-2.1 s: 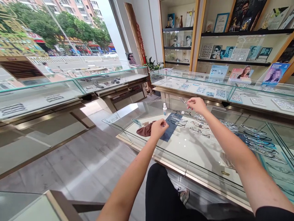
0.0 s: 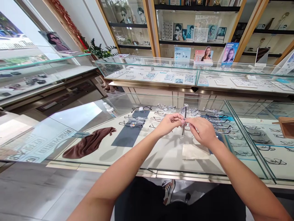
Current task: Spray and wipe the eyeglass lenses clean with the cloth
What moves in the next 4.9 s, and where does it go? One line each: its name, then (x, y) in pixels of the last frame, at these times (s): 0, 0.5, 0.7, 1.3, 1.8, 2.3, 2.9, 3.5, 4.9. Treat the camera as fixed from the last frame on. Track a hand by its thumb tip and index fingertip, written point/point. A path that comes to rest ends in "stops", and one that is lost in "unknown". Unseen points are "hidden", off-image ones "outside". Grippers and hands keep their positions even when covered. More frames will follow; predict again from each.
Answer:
clear-framed eyeglasses: (184, 120) (185, 121) (185, 121) (190, 121) (193, 116) (188, 117) (187, 118) (202, 112) (197, 115)
left hand: (186, 122)/(183, 122) (187, 125)/(182, 122) (188, 125)/(182, 122) (180, 116)/(179, 117) (174, 109)/(171, 104) (181, 118)/(184, 112) (176, 115)/(182, 110) (185, 119)/(183, 119) (187, 123)/(187, 123)
right hand: (190, 125)/(183, 122) (189, 123)/(186, 123) (188, 121)/(190, 123) (191, 122)/(193, 124) (194, 117)/(196, 119) (194, 119)/(195, 121) (193, 122)/(194, 123) (203, 113)/(204, 116) (197, 116)/(200, 120)

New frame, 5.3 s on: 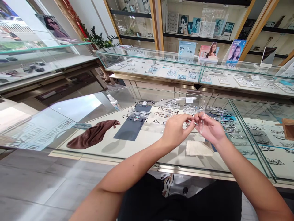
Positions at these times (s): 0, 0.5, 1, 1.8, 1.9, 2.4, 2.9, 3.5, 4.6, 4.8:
clear-framed eyeglasses: (201, 113) (201, 113) (200, 114) (198, 116) (198, 116) (200, 115) (200, 115) (197, 117) stops
left hand: (192, 120)/(193, 121) (192, 120)/(193, 122) (191, 120)/(193, 122) (188, 120)/(190, 124) (188, 121)/(190, 124) (192, 120)/(192, 123) (191, 120)/(192, 122) (187, 122)/(189, 124) stops
right hand: (201, 114)/(203, 118) (200, 115)/(202, 119) (200, 115)/(202, 119) (197, 117)/(200, 121) (197, 117)/(200, 121) (199, 115)/(202, 119) (199, 115)/(202, 120) (197, 117)/(200, 122) stops

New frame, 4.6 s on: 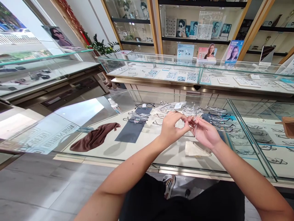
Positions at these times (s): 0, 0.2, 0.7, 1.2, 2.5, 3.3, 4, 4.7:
clear-framed eyeglasses: (194, 118) (194, 118) (195, 118) (209, 111) (219, 106) (214, 106) (193, 120) (201, 111)
small white spray bottle: (114, 106) (114, 106) (114, 106) (114, 106) (105, 100) (124, 93) (180, 118) (184, 121)
left hand: (185, 121)/(186, 124) (184, 121)/(186, 124) (182, 119)/(179, 120) (176, 116)/(171, 115) (114, 96)/(111, 92) (131, 95)/(131, 96) (182, 110)/(181, 120) (191, 120)/(185, 123)
right hand: (194, 118)/(197, 123) (195, 118)/(197, 123) (197, 117)/(199, 122) (212, 109)/(212, 116) (222, 106)/(221, 110) (215, 106)/(214, 108) (189, 121)/(191, 124) (200, 113)/(199, 116)

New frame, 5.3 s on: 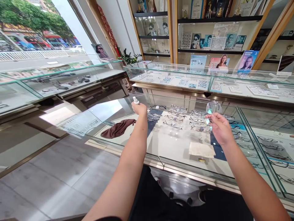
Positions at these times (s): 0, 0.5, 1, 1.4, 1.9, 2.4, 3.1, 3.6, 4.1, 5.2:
clear-framed eyeglasses: (211, 115) (212, 115) (213, 115) (212, 115) (211, 114) (216, 111) (215, 110) (218, 112) (211, 113) (212, 114)
small white spray bottle: (136, 103) (131, 105) (133, 108) stops
cream cleaning cloth: (202, 150) (202, 150) (202, 150) (202, 150) (202, 150) (202, 150) (204, 152) (199, 134) (194, 123) (204, 131)
left hand: (144, 103)/(140, 101) (136, 106)/(127, 103) (157, 107)/(157, 106) (156, 105)/(157, 105) (155, 107)/(156, 109) (196, 146)/(194, 145) (210, 151)/(206, 153) (200, 118)/(193, 122) (190, 105)/(188, 110) (203, 121)/(202, 124)
right hand: (211, 115)/(211, 117) (211, 115)/(211, 118) (212, 115)/(212, 119) (211, 116)/(211, 120) (211, 115)/(210, 119) (215, 110)/(215, 114) (214, 111)/(213, 115) (219, 112)/(217, 115) (211, 116)/(210, 119) (209, 115)/(210, 121)

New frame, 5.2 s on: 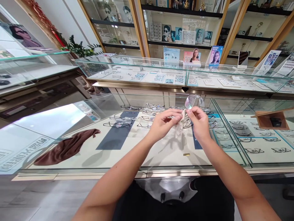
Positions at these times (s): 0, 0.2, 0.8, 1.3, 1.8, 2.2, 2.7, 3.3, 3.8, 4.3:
clear-framed eyeglasses: (189, 107) (185, 109) (184, 108) (181, 105) (180, 106) (180, 106) (181, 107) (180, 108) (180, 108) (178, 109)
cream cleaning cloth: (179, 128) (182, 126) (182, 126) (178, 124) (178, 123) (178, 120) (180, 122) (180, 126) (180, 126) (177, 128)
left hand: (181, 116)/(181, 119) (185, 121)/(179, 114) (186, 120)/(183, 121) (183, 118)/(177, 119) (184, 119)/(178, 120) (182, 119)/(182, 118) (186, 123)/(180, 117) (181, 119)/(178, 118) (182, 118)/(177, 118) (181, 119)/(174, 118)
right hand: (186, 109)/(188, 115) (184, 111)/(186, 116) (195, 102)/(192, 113) (199, 99)/(195, 114) (189, 112)/(193, 115) (175, 118)/(177, 116) (179, 114)/(182, 118) (179, 115)/(182, 119) (179, 116)/(181, 118) (177, 117)/(179, 121)

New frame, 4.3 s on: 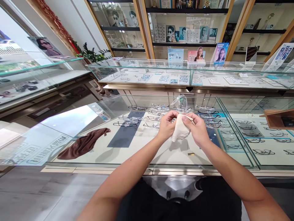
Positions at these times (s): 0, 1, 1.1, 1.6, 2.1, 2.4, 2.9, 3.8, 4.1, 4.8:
cream cleaning cloth: (181, 128) (183, 126) (185, 126) (186, 125) (185, 126) (184, 126) (184, 126) (183, 127) (183, 127) (186, 125)
left hand: (185, 118)/(178, 118) (184, 115)/(181, 118) (184, 114)/(183, 118) (185, 115)/(184, 119) (186, 117)/(180, 120) (185, 118)/(179, 120) (184, 120)/(181, 120) (183, 120)/(182, 121) (184, 120)/(181, 121) (184, 113)/(185, 116)

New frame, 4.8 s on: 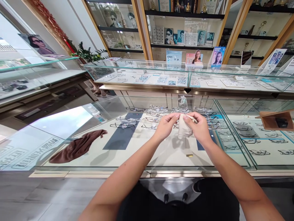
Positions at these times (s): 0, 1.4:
left hand: (182, 115)/(184, 118) (188, 121)/(186, 119)

